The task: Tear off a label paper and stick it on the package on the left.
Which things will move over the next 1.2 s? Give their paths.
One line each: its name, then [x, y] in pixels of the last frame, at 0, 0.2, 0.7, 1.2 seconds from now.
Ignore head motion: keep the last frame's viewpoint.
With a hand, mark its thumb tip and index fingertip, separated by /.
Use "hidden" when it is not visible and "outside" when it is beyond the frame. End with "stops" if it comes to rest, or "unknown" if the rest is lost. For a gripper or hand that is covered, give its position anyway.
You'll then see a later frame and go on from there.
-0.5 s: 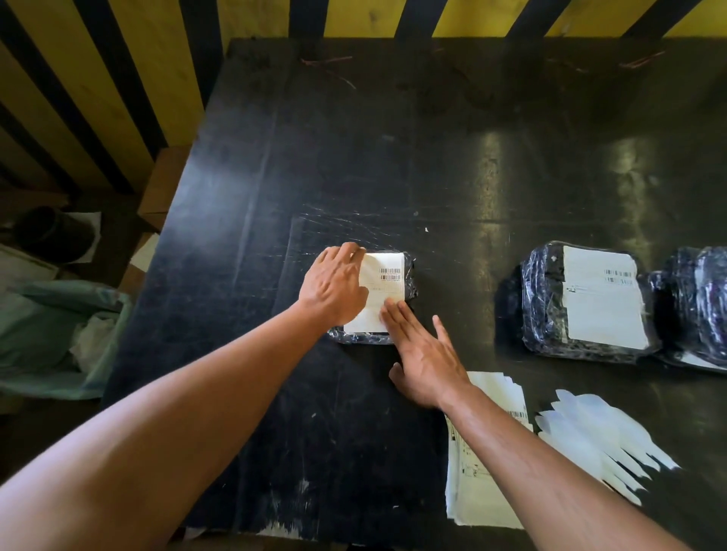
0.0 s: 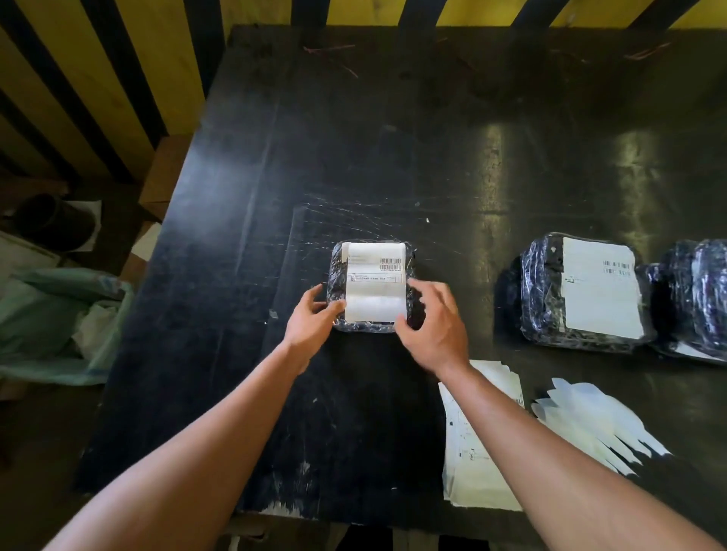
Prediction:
black plastic-wrapped package with white label: [373, 286] [374, 286] [418, 289] [594, 282]
left hand: [343, 302]/[325, 285] [351, 301]/[336, 291] [387, 306]/[378, 298] [557, 306]/[537, 284]
right hand: [401, 314]/[411, 281] [393, 300]/[413, 294] [442, 303]/[449, 306] [661, 316]/[650, 310]

